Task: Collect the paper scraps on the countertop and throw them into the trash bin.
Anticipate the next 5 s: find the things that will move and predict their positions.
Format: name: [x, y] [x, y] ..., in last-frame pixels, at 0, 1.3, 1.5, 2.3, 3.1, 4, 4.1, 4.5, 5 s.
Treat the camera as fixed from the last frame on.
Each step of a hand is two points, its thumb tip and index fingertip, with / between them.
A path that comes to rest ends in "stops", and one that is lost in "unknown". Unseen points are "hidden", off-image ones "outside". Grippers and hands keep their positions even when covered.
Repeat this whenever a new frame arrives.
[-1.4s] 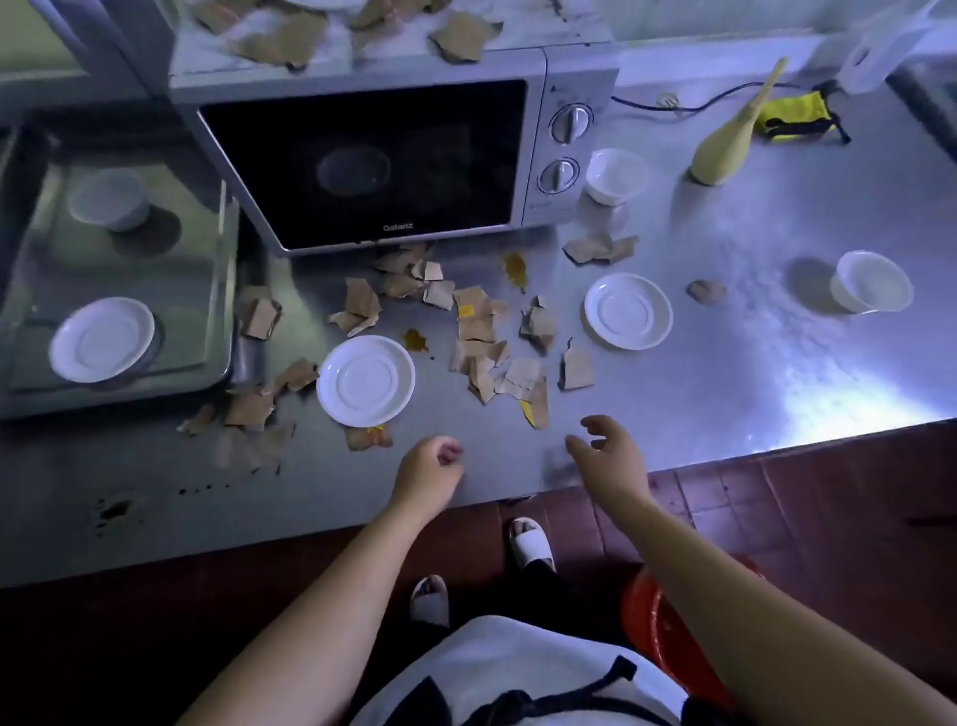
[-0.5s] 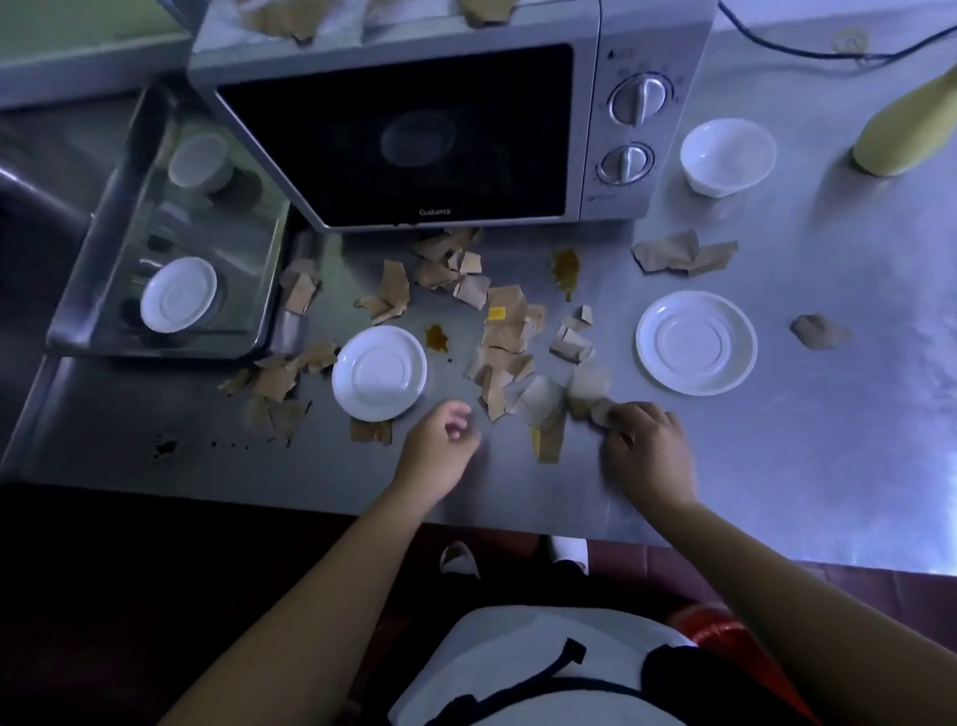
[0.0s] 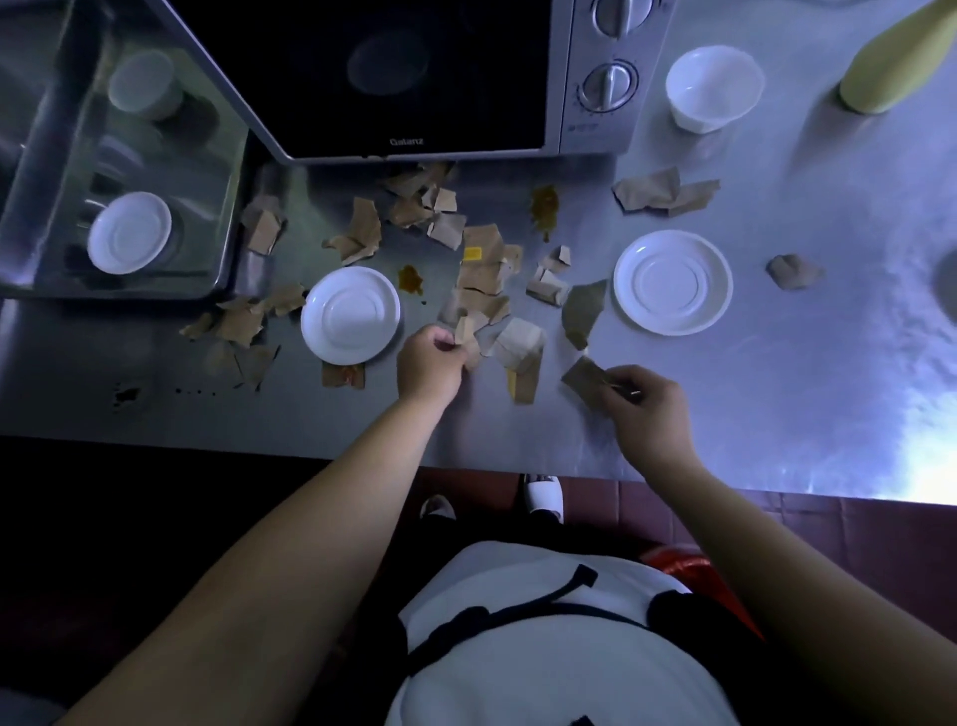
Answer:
bunch of brown paper scraps: [589, 380] [539, 383] [571, 387] [578, 376] [617, 394] [612, 400] [593, 401] [590, 401] [664, 430]
pale paper scrap: [516, 341] [516, 341] [516, 341] [516, 341] [525, 339] [523, 356] [543, 373] hidden hidden
left hand: [464, 347]/[461, 346] [452, 318]/[457, 309] [476, 267]/[490, 248] [488, 271]/[497, 266] [514, 347]/[532, 319] [510, 349]/[529, 331] [543, 363]/[555, 347] [564, 377]/[586, 369] [528, 386]/[517, 346]
right hand: [596, 384]/[592, 388] [548, 393]/[548, 380] [578, 402]/[579, 390] [575, 392]/[580, 390] [617, 399]/[632, 381] [612, 405]/[612, 399] [595, 404]/[596, 397] [598, 400]/[606, 388] [667, 430]/[672, 420]

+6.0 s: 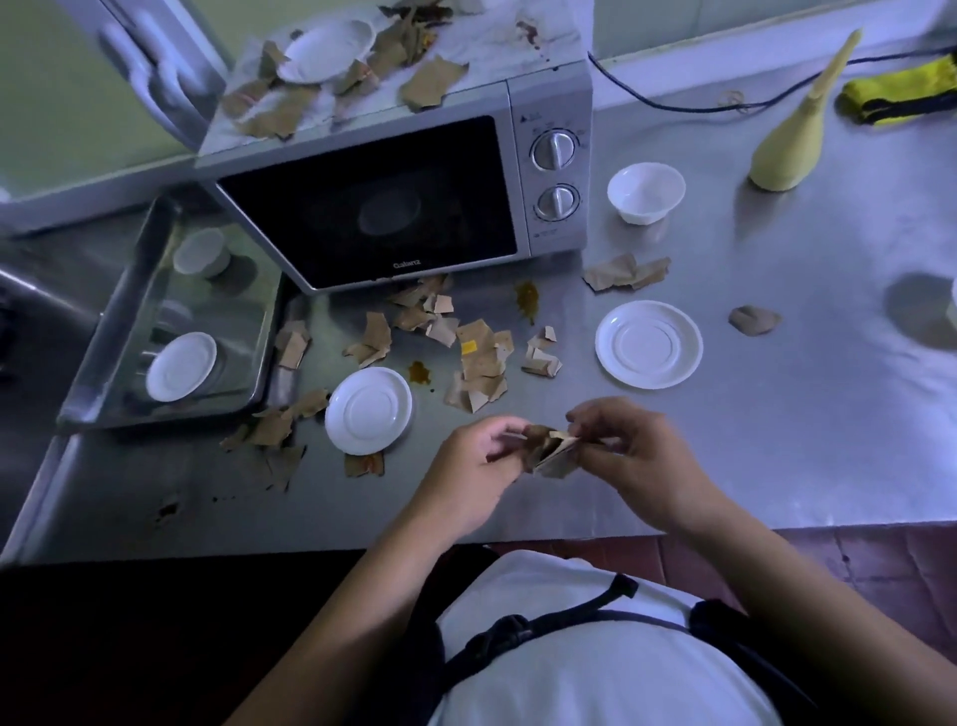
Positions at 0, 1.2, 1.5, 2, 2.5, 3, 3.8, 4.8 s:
bunch of brown paper scraps: [555, 451] [602, 452] [613, 452] [546, 453] [539, 453] [464, 466] [473, 421] [548, 496]
torn brown paper scrap: [477, 392] [483, 390] [483, 395] [512, 423] hidden hidden hidden hidden
paper scrap with yellow sticker: [476, 343] [476, 343] [476, 343] [476, 343] [476, 343] [476, 343] [476, 343] [461, 357]
left hand: [527, 453]/[546, 433] [481, 406]/[467, 392] [477, 413]/[475, 414] [489, 433]/[483, 430] [510, 446]/[516, 420] [449, 478]/[445, 455] [410, 396]/[417, 399] [462, 352]/[463, 349]
right hand: [573, 455]/[570, 444] [613, 452]/[607, 440] [623, 452]/[620, 438] [557, 452]/[559, 445] [557, 456]/[553, 433] [482, 479]/[482, 469] [494, 431]/[480, 408] [556, 518]/[556, 491]

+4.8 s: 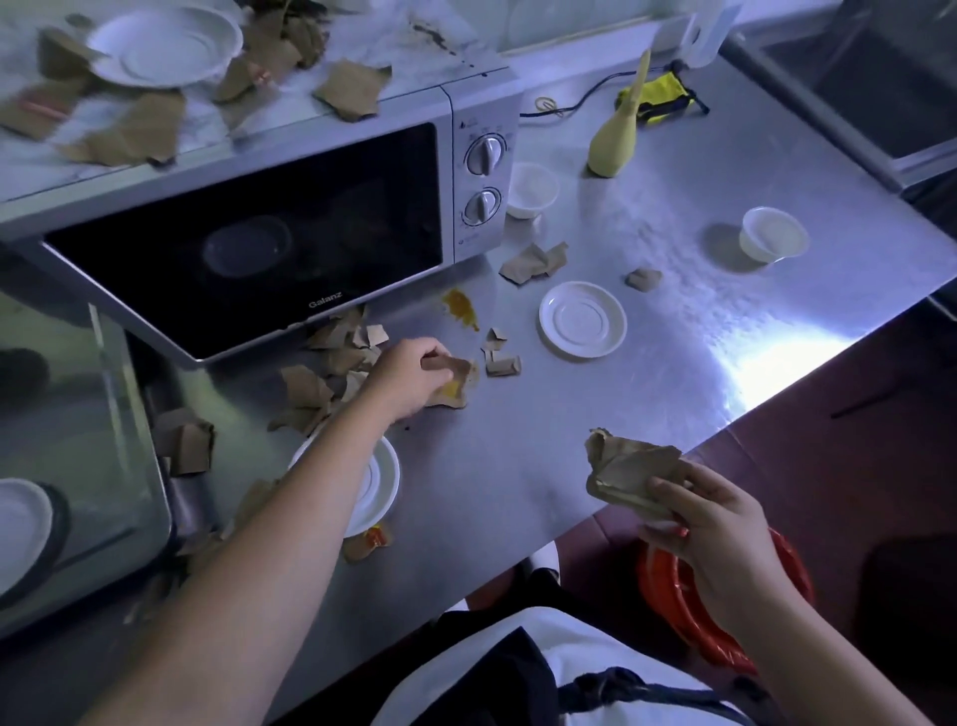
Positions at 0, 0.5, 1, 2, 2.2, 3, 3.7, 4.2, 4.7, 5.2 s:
bunch of brown paper scraps: [631, 472] [517, 495] [464, 518] [628, 447] [647, 419] [623, 371] [605, 400] [650, 380] [665, 377] [647, 381]
paper scrap with yellow sticker: [447, 380] [509, 499] [464, 521] hidden hidden hidden hidden hidden hidden hidden
wide brown paper scrap: [453, 372] [453, 372] [453, 372] [459, 380] [450, 382] [581, 392] [575, 414] hidden hidden hidden
small folded paper scrap: [502, 364] [502, 364] [502, 364] [502, 364] [502, 364] [502, 364] [502, 364] [502, 364] [506, 369] [508, 402]
left hand: [445, 375]/[448, 371] [490, 504]/[489, 476] [453, 506]/[436, 465] [462, 380]/[442, 361] [461, 388]/[438, 367] [613, 375]/[607, 357] [592, 397]/[577, 383] [526, 377]/[521, 369] [505, 372]/[511, 367] [510, 409]/[513, 412]
right hand: [647, 487]/[639, 463] [533, 495]/[516, 476] [493, 512]/[455, 500] [642, 450]/[638, 431] [658, 424]/[658, 405] [622, 371]/[606, 354] [635, 373]/[602, 380] [659, 380]/[658, 362] [680, 378]/[672, 365] [662, 380]/[653, 364]

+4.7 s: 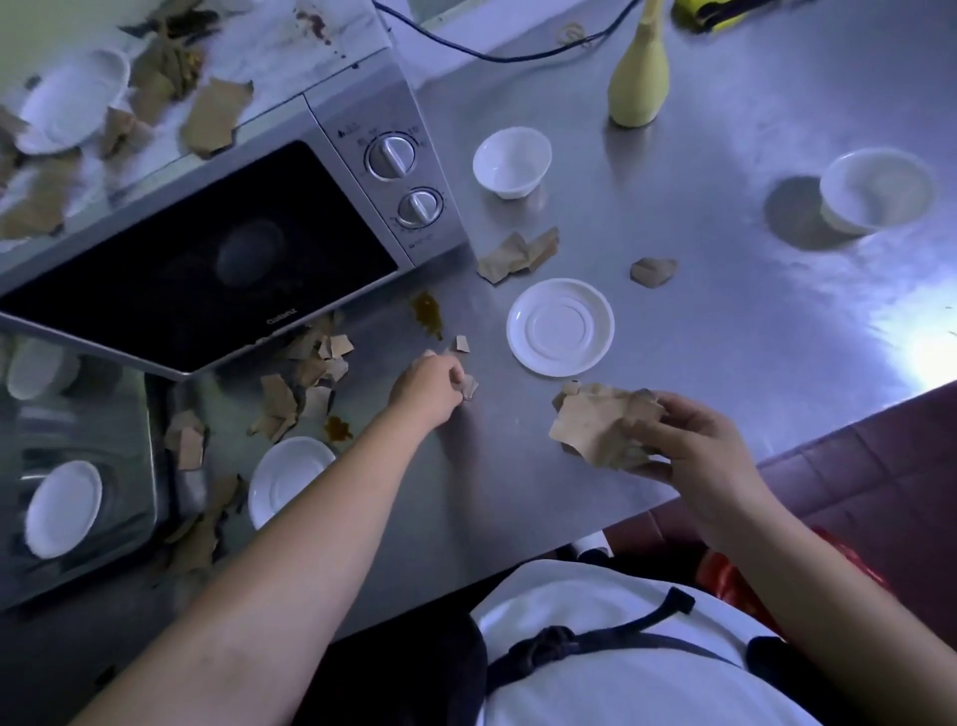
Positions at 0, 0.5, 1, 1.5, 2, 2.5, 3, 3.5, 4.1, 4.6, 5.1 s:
bunch of brown paper scraps: [604, 425] [574, 430] [511, 466] [502, 464] [482, 467] [476, 470] [477, 448] [526, 408] [630, 423] [607, 418] [544, 432]
small folded paper scrap: [465, 385] [451, 426] [504, 459] hidden hidden hidden hidden hidden hidden hidden hidden
tiny paper scrap: [459, 344] [459, 344] [459, 344] [459, 344] [459, 344] [459, 344] [459, 344] [459, 344] [465, 341] [472, 348] [528, 427]
left hand: [458, 390]/[462, 386] [444, 438]/[445, 442] [475, 493]/[487, 482] [485, 491]/[490, 487] [461, 475]/[444, 447] [454, 464]/[425, 419] [458, 452]/[439, 436] [487, 393]/[488, 374] [468, 348]/[462, 335] [467, 357]/[476, 350] [513, 429]/[515, 422]
right hand: [624, 428]/[617, 409] [594, 431]/[584, 411] [517, 458]/[503, 453] [498, 466]/[488, 450] [497, 458]/[474, 447] [493, 455]/[479, 449] [494, 434]/[481, 420] [554, 414]/[542, 398] [641, 437]/[651, 428] [624, 434]/[621, 411] [554, 439]/[533, 412]

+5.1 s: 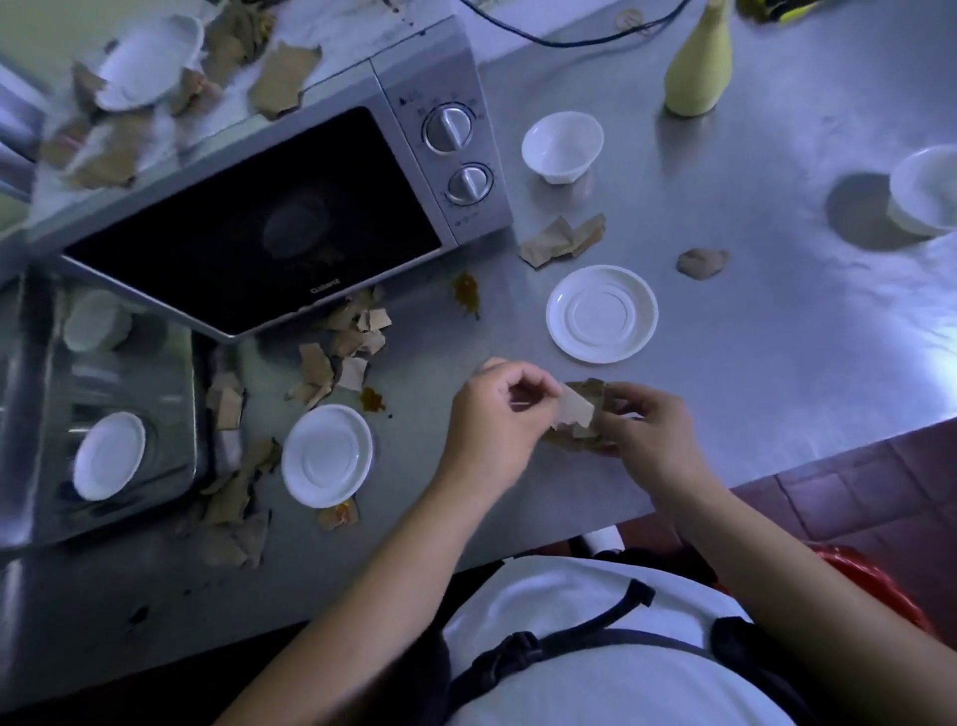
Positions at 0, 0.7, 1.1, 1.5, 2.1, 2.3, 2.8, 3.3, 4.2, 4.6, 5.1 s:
bunch of brown paper scraps: [582, 413] [534, 432] [537, 445] [531, 422] [528, 406] [536, 408] [575, 422] [555, 456] [557, 433] [549, 437] [523, 430]
tiny paper scrap: [570, 404] [530, 421] hidden hidden hidden hidden hidden hidden hidden hidden hidden
rounded brown paper scrap: [703, 263] [703, 263] [703, 263] [703, 263] [710, 261] [706, 269] [615, 411] [582, 438] [579, 443] [562, 426] hidden
left hand: [553, 406]/[558, 397] [516, 429]/[513, 423] [519, 445]/[508, 411] [519, 430]/[509, 420] [516, 414]/[509, 404] [531, 416]/[519, 406] [570, 430]/[569, 411] [545, 453]/[555, 442] [531, 441]/[562, 416] [534, 443]/[562, 396] [509, 432]/[498, 407]
right hand: [591, 421]/[573, 392] [535, 435]/[523, 411] [557, 441]/[550, 432] [629, 350]/[619, 350] [703, 268]/[704, 275] [692, 268]/[691, 286] [585, 442]/[629, 436] [576, 388]/[599, 452] [589, 453]/[572, 463] [577, 443]/[587, 442] [575, 400]/[598, 412]

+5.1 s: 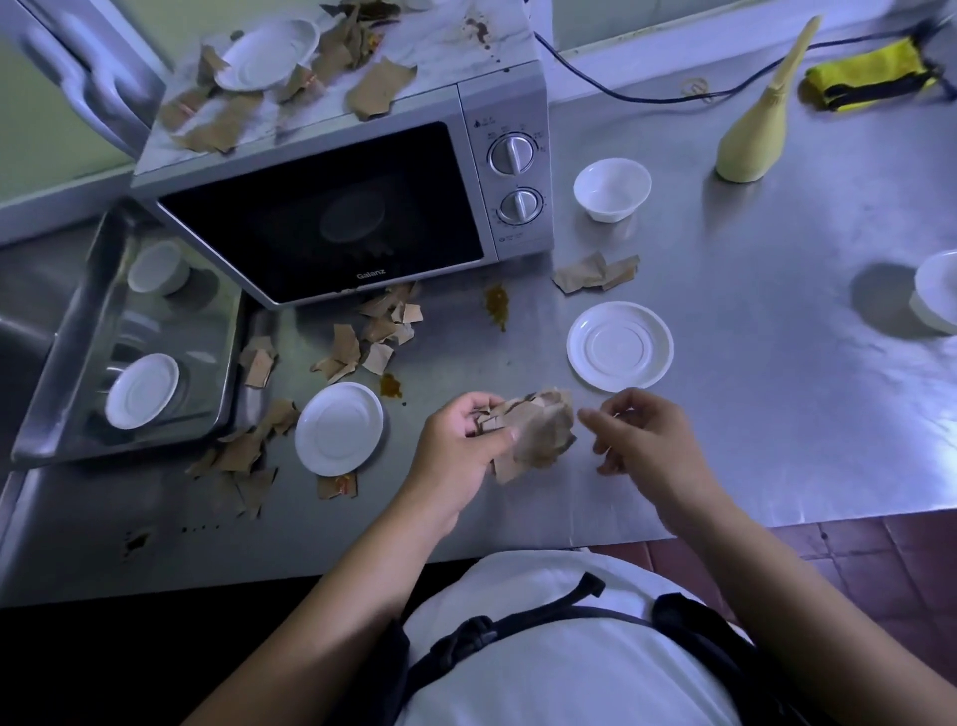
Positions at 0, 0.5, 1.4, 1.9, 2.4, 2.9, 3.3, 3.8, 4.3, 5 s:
bunch of brown paper scraps: [526, 433] [486, 424] [455, 440] [445, 430] [444, 455] [436, 492] [491, 539] [661, 678] outside [785, 693]
long creased paper scrap: [595, 272] [582, 274] [601, 272] [465, 422] [394, 463] hidden hidden hidden hidden hidden
left hand: [514, 433]/[508, 407] [469, 424]/[461, 403] [435, 437]/[431, 422] [417, 433]/[410, 411] [360, 457]/[377, 427] [339, 472]/[364, 463] [419, 541]/[428, 512] [648, 700]/[686, 658] outside [697, 693]/[706, 677]
right hand: [580, 415]/[599, 430] [593, 272]/[600, 248] [624, 262]/[613, 252] [485, 400]/[483, 380] [433, 438]/[413, 408] [407, 488]/[401, 482] [459, 547]/[449, 533] outside/[709, 708] outside outside

